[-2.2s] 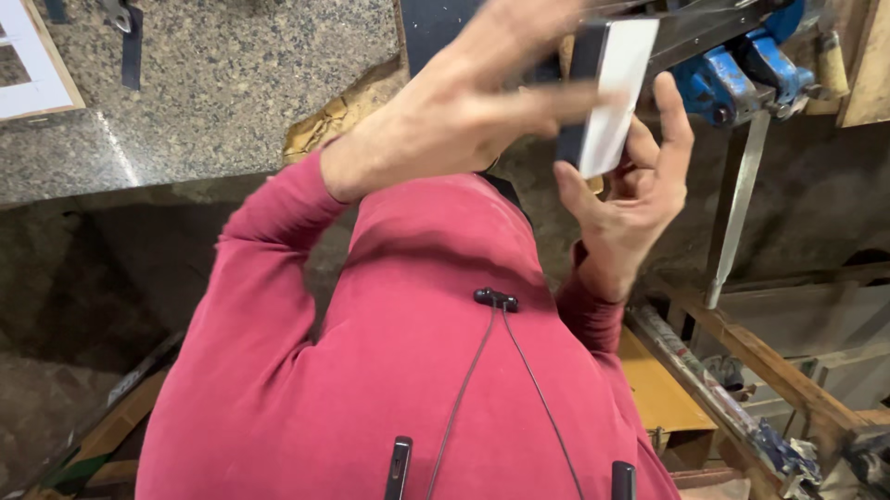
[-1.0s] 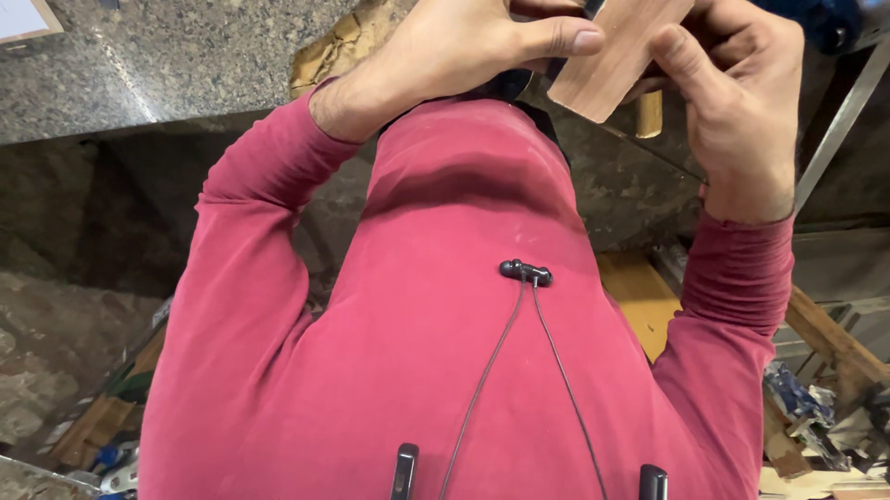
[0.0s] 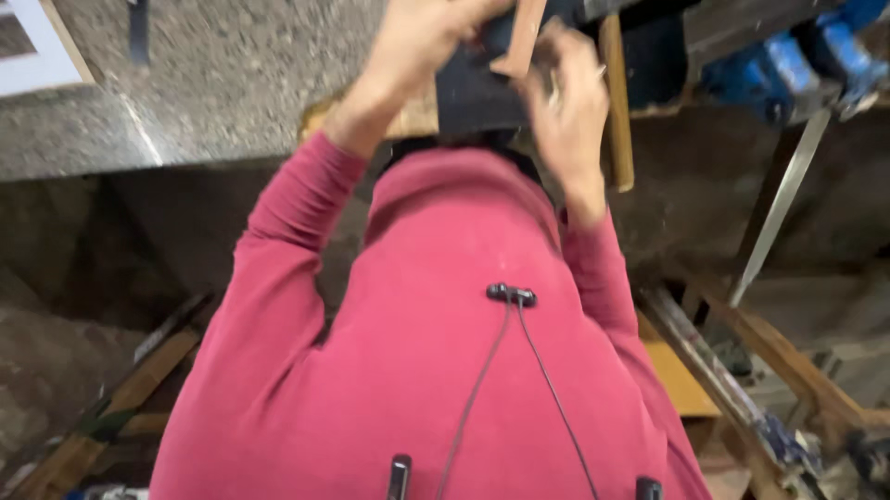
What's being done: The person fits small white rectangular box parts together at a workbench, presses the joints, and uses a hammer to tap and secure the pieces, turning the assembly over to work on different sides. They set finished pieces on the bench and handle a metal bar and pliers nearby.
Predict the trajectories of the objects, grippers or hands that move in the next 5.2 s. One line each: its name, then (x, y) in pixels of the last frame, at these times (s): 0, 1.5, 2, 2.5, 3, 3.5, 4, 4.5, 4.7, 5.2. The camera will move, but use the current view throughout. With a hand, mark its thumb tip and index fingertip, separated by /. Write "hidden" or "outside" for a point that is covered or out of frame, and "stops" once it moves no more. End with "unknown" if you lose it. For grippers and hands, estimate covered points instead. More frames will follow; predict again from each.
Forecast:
small white and wood-grain block: (524, 35) (514, 30) (514, 30) (514, 30) (514, 30) (517, 12) (568, 38) (577, 63) (537, 67) (540, 84)
bent dark metal strip: hidden hidden hidden hidden (543, 46) (402, 31) (443, 3) (448, 20) (461, 36) (491, 75)
long steel lever of the blue bender: (779, 206) (719, 220) (707, 215) (764, 204) stops
right hand: (526, 70)/(550, 37) (712, 270)/(731, 282) (694, 253)/(707, 263) (785, 165)/(864, 148) (552, 31)/(557, 13) (497, 25)/outside (568, 50)/outside (596, 33)/(626, 1) (561, 34)/(589, 15) (557, 90)/(576, 49)

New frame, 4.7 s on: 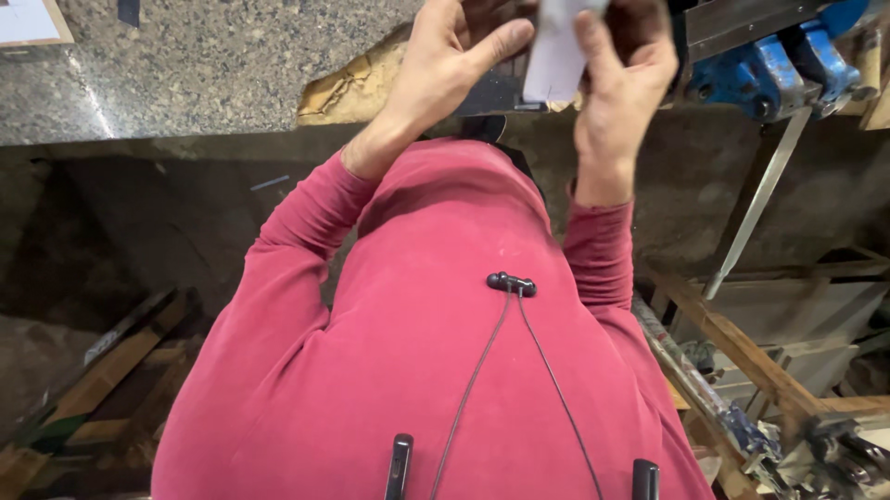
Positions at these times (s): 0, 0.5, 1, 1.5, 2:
small white and wood-grain block: (559, 50) (561, 67) (590, 75) (621, 113) (642, 226)
bent dark metal strip: (487, 14) (516, 55) (543, 94) (607, 63) hidden
left hand: (525, 31)/outside (546, 54)/(544, 10) (559, 67)/(556, 7) (570, 93)/(583, 43) (576, 173)/(588, 173)
right hand: (588, 16)/outside (579, 73)/(598, 33) (555, 103)/(642, 47) (584, 136)/(645, 73) (660, 251)/(632, 180)

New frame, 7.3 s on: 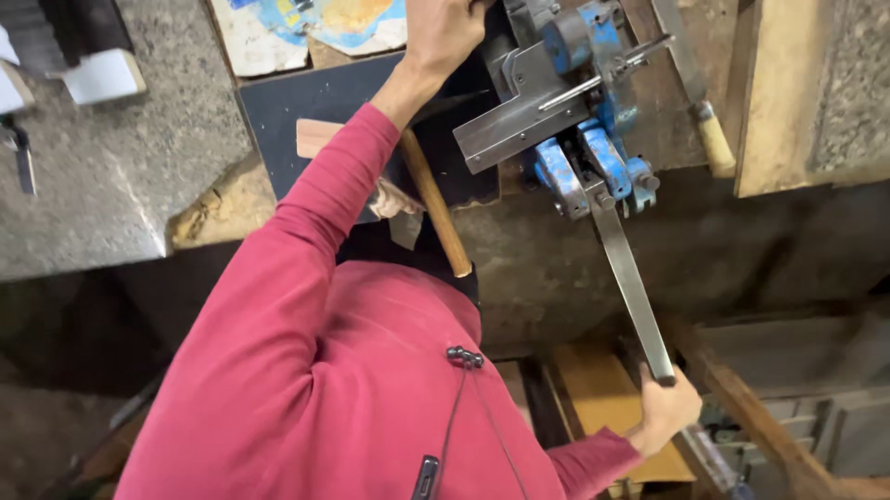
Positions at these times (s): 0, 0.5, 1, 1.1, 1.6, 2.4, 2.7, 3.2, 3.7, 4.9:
small white and wood-grain block: (321, 139) (321, 139) (321, 139) (321, 139) (321, 139) (359, 134) (345, 135) (194, 159) (193, 179) (198, 195)
bent dark metal strip: hidden hidden hidden (472, 92) (257, 115) (231, 131) (211, 139) (225, 147) (161, 159) (179, 169)
right hand: (634, 344)/(656, 347) (624, 336)/(648, 336) (634, 289)/(665, 277) (603, 242)/(636, 219) (294, 168)/(274, 158) (347, 141)/(371, 112) (327, 151)/(346, 118) (196, 194)/(172, 141) (202, 209)/(110, 172) (246, 234)/(273, 186)

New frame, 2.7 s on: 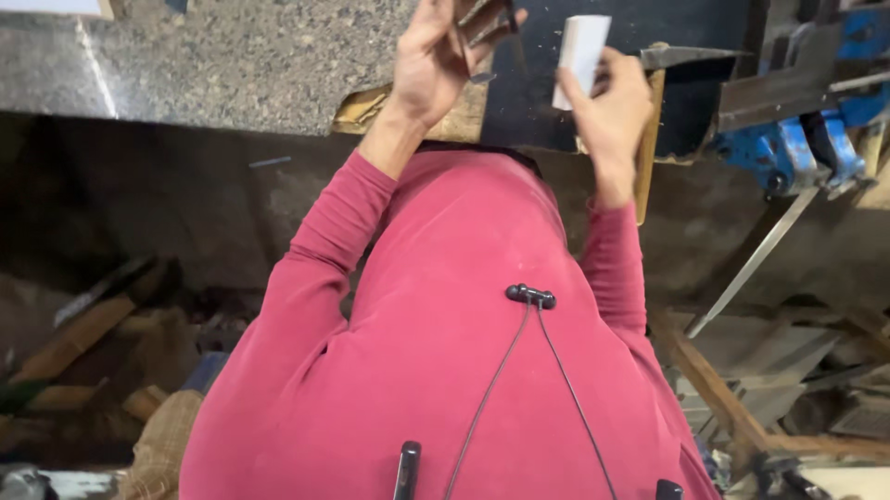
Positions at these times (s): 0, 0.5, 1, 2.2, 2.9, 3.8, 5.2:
small white and wood-grain block: (581, 60) (545, 45) (558, 68) (582, 88) (598, 88) (562, 58) (550, 67)
bent dark metal strip: (484, 21) (505, 36) (521, 32) (617, 55) (578, 24) (508, 31) (696, 153)
wooden-handled hammer: (649, 132) (649, 132) (649, 132) (649, 132) (649, 132) (649, 132) (683, 258)
left hand: (446, 4)/outside (486, 22)/(505, 5) (514, 60)/(528, 12) (520, 49)/outside (539, 74)/(542, 30) (512, 35)/(523, 47) (629, 146)/(637, 145)
right hand: (559, 72)/(597, 42) (514, 83)/(581, 18) (537, 102)/(598, 38) (625, 143)/(641, 99) (634, 135)/(663, 98) (615, 77)/(593, 62) (649, 242)/(655, 245)

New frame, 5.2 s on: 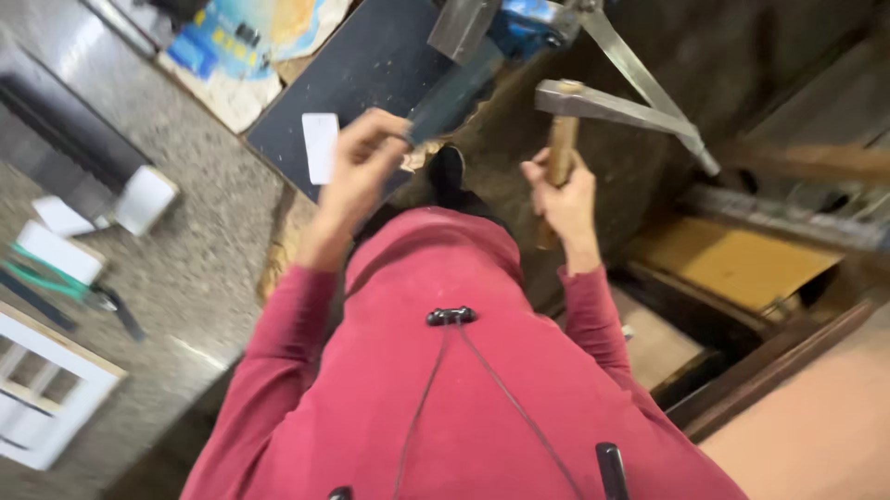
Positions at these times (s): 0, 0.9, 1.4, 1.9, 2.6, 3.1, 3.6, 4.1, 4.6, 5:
bent dark metal strip: (452, 97) (626, 60) (619, 64) (624, 63) (628, 58) (620, 68) (622, 67) (638, 40) (645, 35) (618, 98)
wooden-handled hammer: (560, 153) (672, 208) (660, 128) (668, 115) (667, 120) (649, 120) (662, 131) (670, 136) (667, 181) (672, 195)
left hand: (405, 145)/(407, 139) (614, 66)/(607, 50) (598, 75)/(598, 69) (601, 77)/(599, 73) (606, 78)/(600, 70) (603, 80)/(599, 67) (603, 76)/(602, 66) (604, 77)/(599, 72) (616, 75)/(604, 73) (581, 136)/(572, 139)
right hand: (530, 166)/(539, 161) (615, 217)/(622, 224) (602, 160)/(640, 135) (608, 143)/(654, 118) (607, 143)/(652, 114) (604, 148)/(648, 118) (609, 148)/(653, 125) (619, 147)/(671, 120) (631, 183)/(679, 157) (642, 202)/(690, 176)

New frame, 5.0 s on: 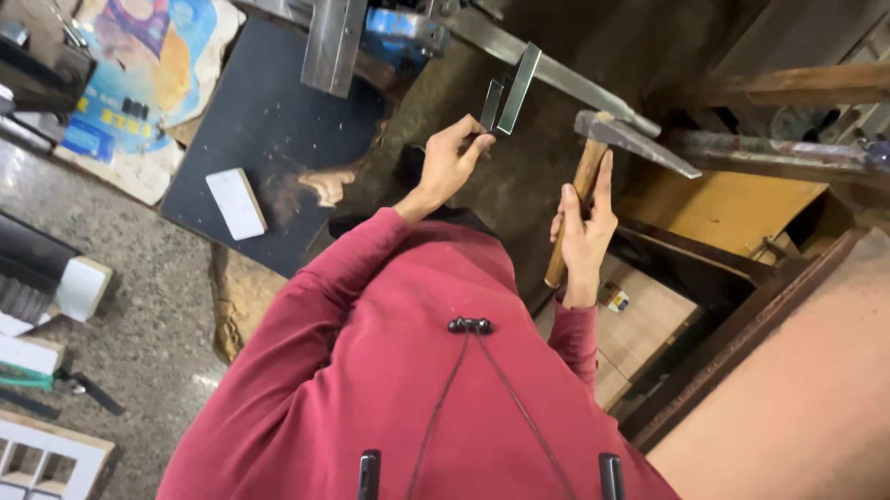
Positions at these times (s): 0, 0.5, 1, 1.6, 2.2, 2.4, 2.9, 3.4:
small white and wood-grain block: (236, 204) (236, 204) (236, 204) (138, 200) (106, 312) (105, 316) (130, 297) (164, 289)
bent dark metal strip: (519, 89) (222, 143) (116, 273) (112, 291) (73, 280) (64, 289) (78, 286) (111, 284)
wooden-handled hammer: (584, 183) (388, 188) (300, 141) (276, 132) stops
left hand: (491, 135)/(484, 138) (219, 203)/(225, 198) (114, 299)/(132, 280) (81, 311)/(110, 286) (79, 326)/(93, 283) (91, 338)/(86, 290) (129, 326)/(81, 284) (143, 315)/(94, 281)
right hand: (567, 190)/(610, 154) (393, 207)/(375, 147) (293, 163)/(275, 137) (186, 230)/(117, 188) (151, 305)/(40, 314) (155, 310)/(48, 323) (179, 303)/(98, 299) (210, 293)/(143, 294)

